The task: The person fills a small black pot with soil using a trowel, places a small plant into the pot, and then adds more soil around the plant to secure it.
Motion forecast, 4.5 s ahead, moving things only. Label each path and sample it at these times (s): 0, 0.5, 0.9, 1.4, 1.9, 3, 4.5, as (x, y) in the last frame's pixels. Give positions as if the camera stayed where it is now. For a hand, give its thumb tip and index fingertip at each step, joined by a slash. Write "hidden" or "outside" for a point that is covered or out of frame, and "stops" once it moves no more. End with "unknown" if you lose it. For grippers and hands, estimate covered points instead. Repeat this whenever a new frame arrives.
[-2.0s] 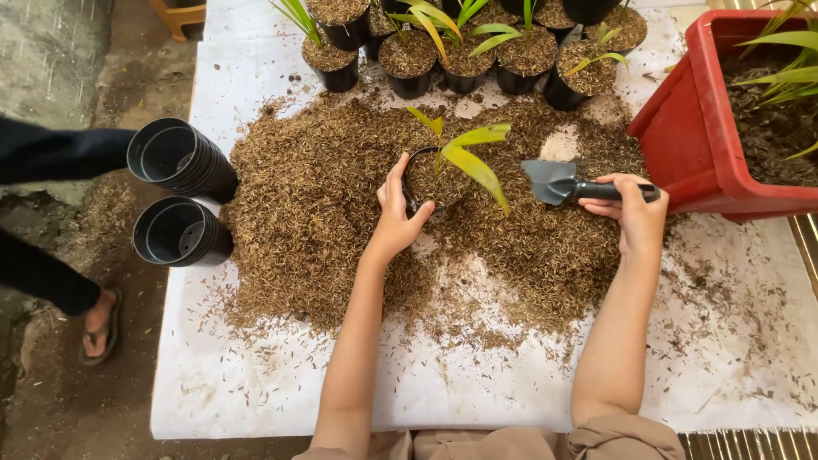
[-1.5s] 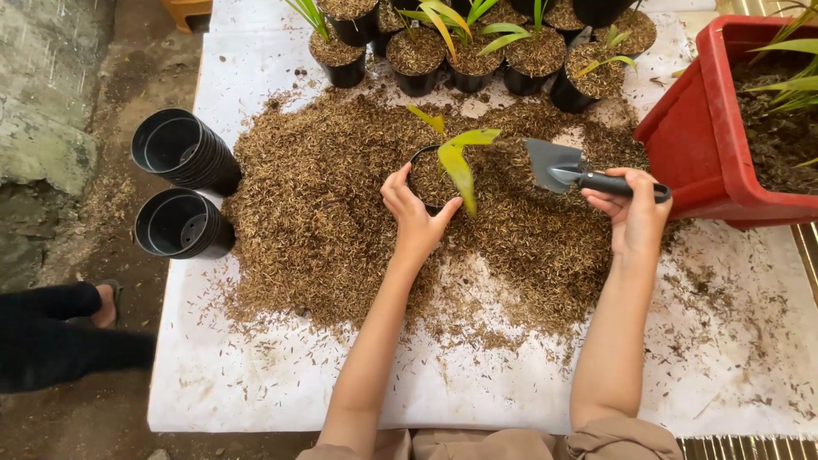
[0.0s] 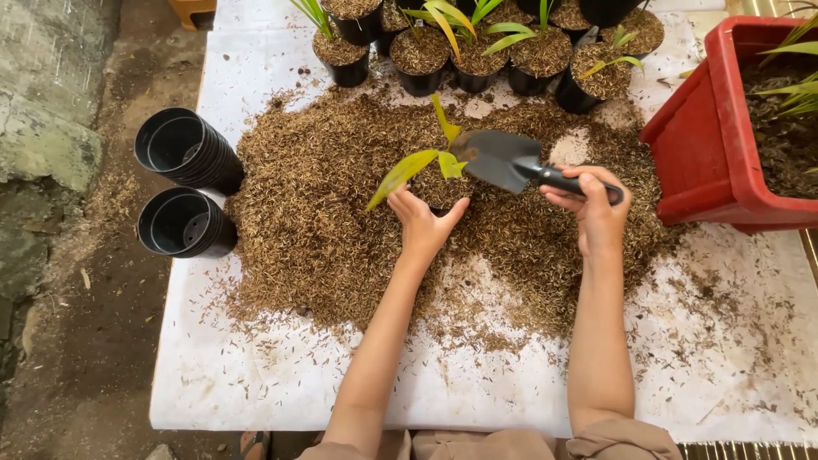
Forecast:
black hand trowel: (534, 170) (564, 193) (615, 167) (604, 172) (580, 183) (547, 167) (556, 211)
left hand: (469, 207)/(415, 181) (442, 202)/(410, 162) (461, 209)/(410, 165) (448, 201)/(415, 163) (449, 206)/(414, 159) (425, 201)/(410, 152) (434, 202)/(410, 159)
right hand: (583, 176)/(568, 178) (603, 195)/(591, 200) (643, 183)/(633, 182) (631, 181)/(619, 179) (622, 184)/(606, 185) (597, 176)/(582, 175) (600, 203)/(585, 214)

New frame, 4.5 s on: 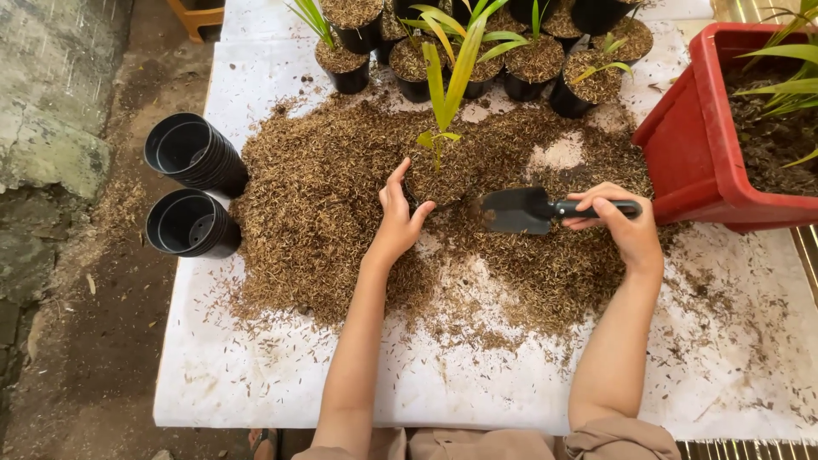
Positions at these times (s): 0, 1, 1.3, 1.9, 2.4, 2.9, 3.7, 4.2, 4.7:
black hand trowel: (550, 210) (583, 177) (579, 181) (577, 178) (570, 174) (502, 171) (546, 193) (582, 186) (614, 171)
left hand: (432, 202)/(408, 161) (440, 203)/(407, 168) (430, 203)/(402, 162) (447, 201)/(405, 169) (425, 200)/(396, 173) (418, 199)/(392, 172) (412, 198)/(394, 168) (434, 207)/(406, 171) (432, 205)/(401, 167)
right hand: (591, 201)/(578, 212) (618, 181)/(604, 186) (618, 182)/(602, 185) (628, 178)/(611, 181) (621, 175)/(606, 177) (540, 179)/(526, 186) (592, 184)/(575, 197) (615, 186)/(604, 190) (635, 179)/(624, 181)

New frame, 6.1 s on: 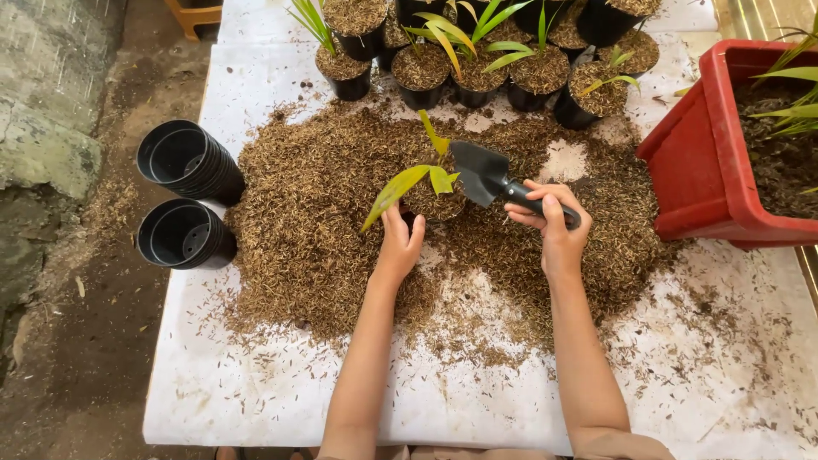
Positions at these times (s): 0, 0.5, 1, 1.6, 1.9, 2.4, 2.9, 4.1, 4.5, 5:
black hand trowel: (505, 187) (549, 184) (546, 200) (540, 165) (541, 140) (519, 152) (515, 140) (519, 139) (513, 152) (524, 136)
small black pot with seedling: (432, 190) (435, 197) (443, 203) (439, 201) (441, 199) (439, 201) (438, 195) stops
left hand: (421, 217)/(395, 188) (440, 225)/(407, 182) (442, 232)/(409, 183) (441, 227)/(408, 185) (443, 226)/(409, 185) (446, 228)/(410, 184) (460, 219)/(414, 181) (458, 220)/(413, 176) (442, 224)/(416, 166) (450, 220)/(413, 176)
right hand: (546, 197)/(530, 204) (575, 204)/(561, 193) (549, 223)/(563, 202) (516, 194)/(525, 182) (496, 169)/(504, 151) (478, 184)/(475, 170) (478, 168)/(473, 158) (481, 171)/(480, 153) (479, 182)/(479, 166) (482, 163)/(478, 149)

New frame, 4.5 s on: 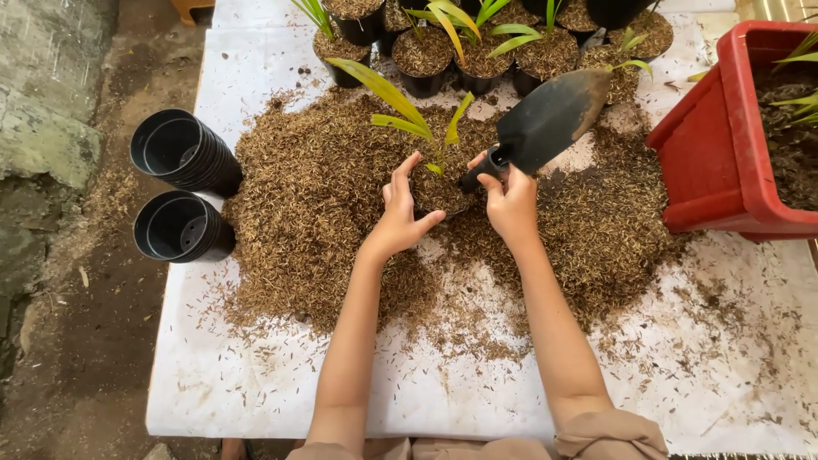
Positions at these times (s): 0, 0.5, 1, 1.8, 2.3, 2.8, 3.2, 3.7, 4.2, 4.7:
black hand trowel: (518, 141) (530, 124) (510, 148) (529, 135) (513, 136) (516, 112) (519, 134) (515, 116) (539, 158) (492, 187)
left hand: (444, 215)/(416, 155) (453, 212)/(414, 166) (459, 213)/(416, 161) (460, 214)/(414, 165) (439, 213)/(411, 164) (455, 206)/(411, 169) (435, 210)/(406, 160) (447, 209)/(411, 160) (455, 210)/(414, 165) (460, 208)/(419, 160)
right hand: (482, 172)/(482, 156) (486, 153)/(481, 138) (474, 171)/(472, 156) (485, 167)/(485, 149) (475, 168)/(474, 151) (478, 145)/(479, 126) (480, 162)/(479, 146) (474, 143)/(477, 128) (537, 183)/(544, 161) (505, 227)/(481, 199)

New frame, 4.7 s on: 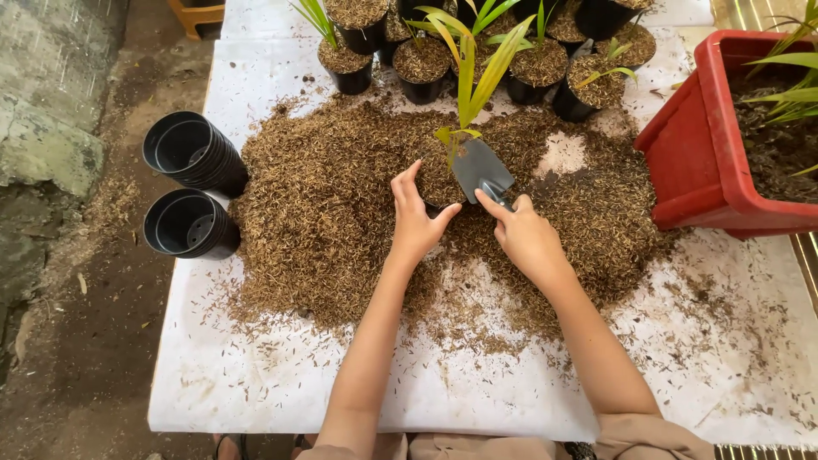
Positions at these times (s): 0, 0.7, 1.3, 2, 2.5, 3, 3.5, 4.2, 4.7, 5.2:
black hand trowel: (489, 187) (511, 184) (485, 188) (490, 166) (479, 181) (491, 166) (482, 174) (494, 170) (480, 176) (482, 180)
left hand: (459, 206)/(420, 161) (468, 201)/(421, 157) (452, 209)/(426, 154) (441, 206)/(417, 153) (454, 210)/(414, 152) (444, 206)/(418, 156) (456, 207)/(416, 149) (439, 207)/(420, 154) (445, 207)/(424, 144) (441, 205)/(424, 156)
right hand: (502, 224)/(479, 198) (523, 228)/(501, 194) (498, 224)/(475, 197) (510, 208)/(487, 179) (489, 217)/(468, 192) (500, 206)/(481, 181) (493, 210)/(467, 186) (502, 211)/(481, 182) (490, 216)/(468, 189) (492, 221)/(472, 194)

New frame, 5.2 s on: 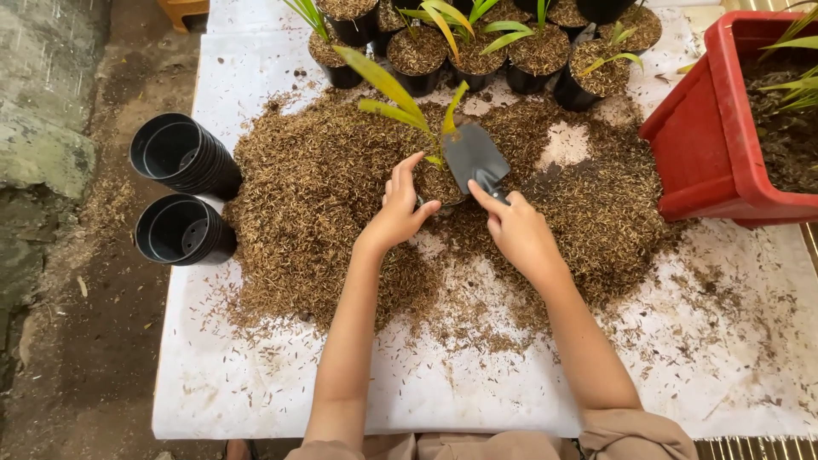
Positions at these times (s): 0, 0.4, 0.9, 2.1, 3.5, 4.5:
black hand trowel: (483, 176) (481, 185) (555, 162) (586, 184) (485, 182) (483, 186)
left hand: (441, 204)/(423, 153) (462, 207)/(423, 155) (447, 203)/(410, 161) (451, 201)/(416, 161) (447, 200)/(414, 147) (459, 210)/(419, 150)
right hand: (495, 219)/(473, 191) (491, 227)/(469, 200) (574, 194)/(595, 163) (611, 202)/(620, 185) (498, 220)/(480, 191) (486, 228)/(473, 193)

